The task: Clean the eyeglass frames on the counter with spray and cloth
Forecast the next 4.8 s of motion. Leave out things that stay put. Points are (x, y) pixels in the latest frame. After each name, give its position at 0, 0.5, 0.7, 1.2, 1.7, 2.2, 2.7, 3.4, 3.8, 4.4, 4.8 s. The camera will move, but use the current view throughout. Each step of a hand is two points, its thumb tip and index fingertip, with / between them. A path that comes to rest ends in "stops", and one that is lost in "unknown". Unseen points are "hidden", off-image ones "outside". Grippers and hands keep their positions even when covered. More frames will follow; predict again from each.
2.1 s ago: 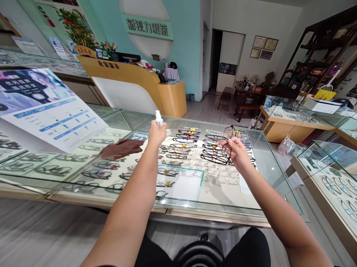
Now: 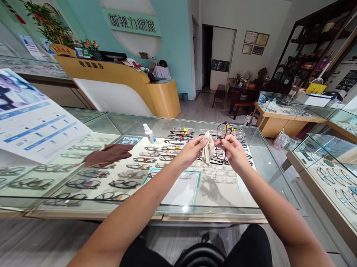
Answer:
dark red eyeglasses: (221, 142) (218, 143) (219, 143) (222, 141) (223, 140) (218, 146) (218, 147) (216, 146) (213, 150) stops
cream cleaning cloth: (208, 148) (208, 148) (207, 149) (208, 162) (206, 145) (211, 141) (209, 137) (213, 137) (210, 140) stops
left hand: (211, 140)/(212, 139) (213, 143)/(206, 141) (208, 143)/(205, 141) (216, 152)/(210, 153) (205, 135)/(201, 136) (207, 142)/(210, 140) (199, 140)/(205, 141) (204, 144)/(208, 141) (207, 141)/(207, 141) (208, 138)/(208, 142) (210, 143)/(210, 141)
right hand: (222, 138)/(225, 144) (218, 143)/(222, 146) (218, 142)/(222, 145) (222, 139)/(225, 143) (222, 137)/(227, 142) (216, 142)/(219, 147) (216, 143)/(219, 148) (216, 143)/(219, 149) (212, 148)/(215, 153) stops

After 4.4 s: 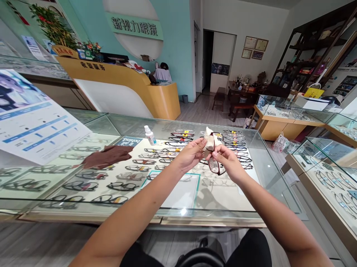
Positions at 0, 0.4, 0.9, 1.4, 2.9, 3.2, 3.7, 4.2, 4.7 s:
cream cleaning cloth: (209, 142) (210, 143) (206, 145) (206, 149) (210, 142) stops
left hand: (209, 141)/(209, 144) (211, 146)/(211, 144) (214, 148)/(210, 146) (215, 147)/(207, 144) (211, 147)/(212, 144) (213, 147)/(213, 142) (212, 148)/(210, 141) (214, 148)/(211, 142) (218, 149)/(210, 144)

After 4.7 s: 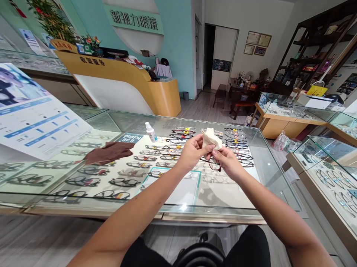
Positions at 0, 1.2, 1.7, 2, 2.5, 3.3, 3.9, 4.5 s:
dark red eyeglasses: (214, 153) (225, 141) (227, 139) (224, 140) (222, 139) (223, 139) (230, 136) (218, 142)
cream cleaning cloth: (211, 139) (211, 146) (224, 156) (221, 159) (219, 158) (218, 158) (209, 142) (201, 148)
left hand: (219, 147)/(212, 141) (207, 135)/(211, 139) (220, 154)/(227, 152) (226, 155)/(220, 150) (225, 152)/(222, 148) (221, 149)/(224, 153) (206, 131)/(210, 137) (216, 145)/(207, 138)
right hand: (212, 150)/(209, 155) (226, 139)/(226, 144) (225, 138)/(226, 143) (225, 139)/(225, 146) (222, 142)/(222, 147) (223, 142)/(223, 146) (233, 135)/(231, 140) (227, 139)/(227, 146)

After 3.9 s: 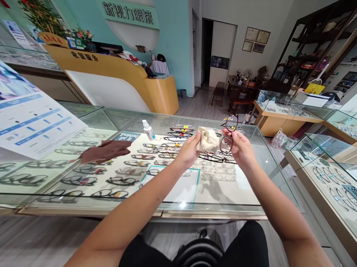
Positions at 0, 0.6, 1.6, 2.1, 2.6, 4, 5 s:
dark red eyeglasses: (229, 133) (217, 139) (222, 68) (223, 77) (223, 79) (222, 84) (227, 82)
cream cleaning cloth: (208, 139) (200, 146) (182, 94) (185, 96) (187, 98) (183, 96) (182, 95)
left hand: (205, 128)/(209, 135) (215, 143)/(206, 135) (210, 77)/(175, 37) (217, 87)/(192, 58) (211, 85)/(190, 62) (210, 87)/(193, 69) (208, 85)/(198, 67)
right hand: (232, 132)/(230, 137) (226, 136)/(226, 144) (247, 90)/(270, 60) (242, 92)/(255, 73) (242, 89)/(251, 75) (244, 96)/(251, 84) (249, 94)/(253, 79)

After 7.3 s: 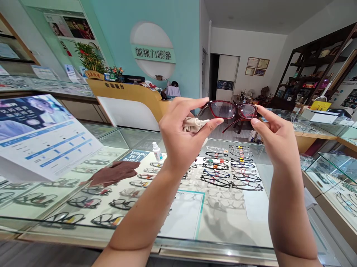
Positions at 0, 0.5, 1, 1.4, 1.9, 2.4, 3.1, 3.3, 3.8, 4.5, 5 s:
dark red eyeglasses: (235, 111) (235, 112) (232, 106) (231, 107) (232, 107) (232, 105) (223, 105) (226, 107) (228, 110) (231, 110) (228, 111)
left hand: (225, 118)/(211, 103) (227, 120)/(214, 105) (213, 110)/(205, 96) (211, 110)/(205, 96) (215, 113)/(202, 95) (214, 112)/(203, 94) (217, 115)/(195, 89) (220, 119)/(191, 88) (222, 121)/(196, 93) (224, 120)/(201, 92) (224, 123)/(200, 98)
right hand: (252, 120)/(251, 104) (251, 119)/(249, 105) (252, 116)/(258, 100) (250, 117)/(257, 101) (248, 117)/(254, 104) (247, 116)/(259, 99) (245, 118)/(251, 97) (265, 113)/(254, 101) (266, 110)/(256, 105) (268, 108)/(256, 103) (263, 109)/(256, 109)

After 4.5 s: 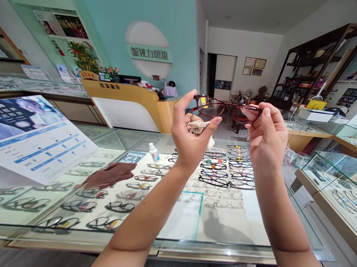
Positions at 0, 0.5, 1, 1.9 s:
cream cleaning cloth: (197, 128) (196, 129) (198, 130) (208, 146)
left hand: (221, 120)/(197, 92) (221, 123)/(196, 98) (224, 124)/(194, 101) (208, 108)/(203, 101)
right hand: (264, 108)/(253, 102) (260, 108)/(253, 109) (254, 109)/(248, 111) (260, 112)/(248, 107)

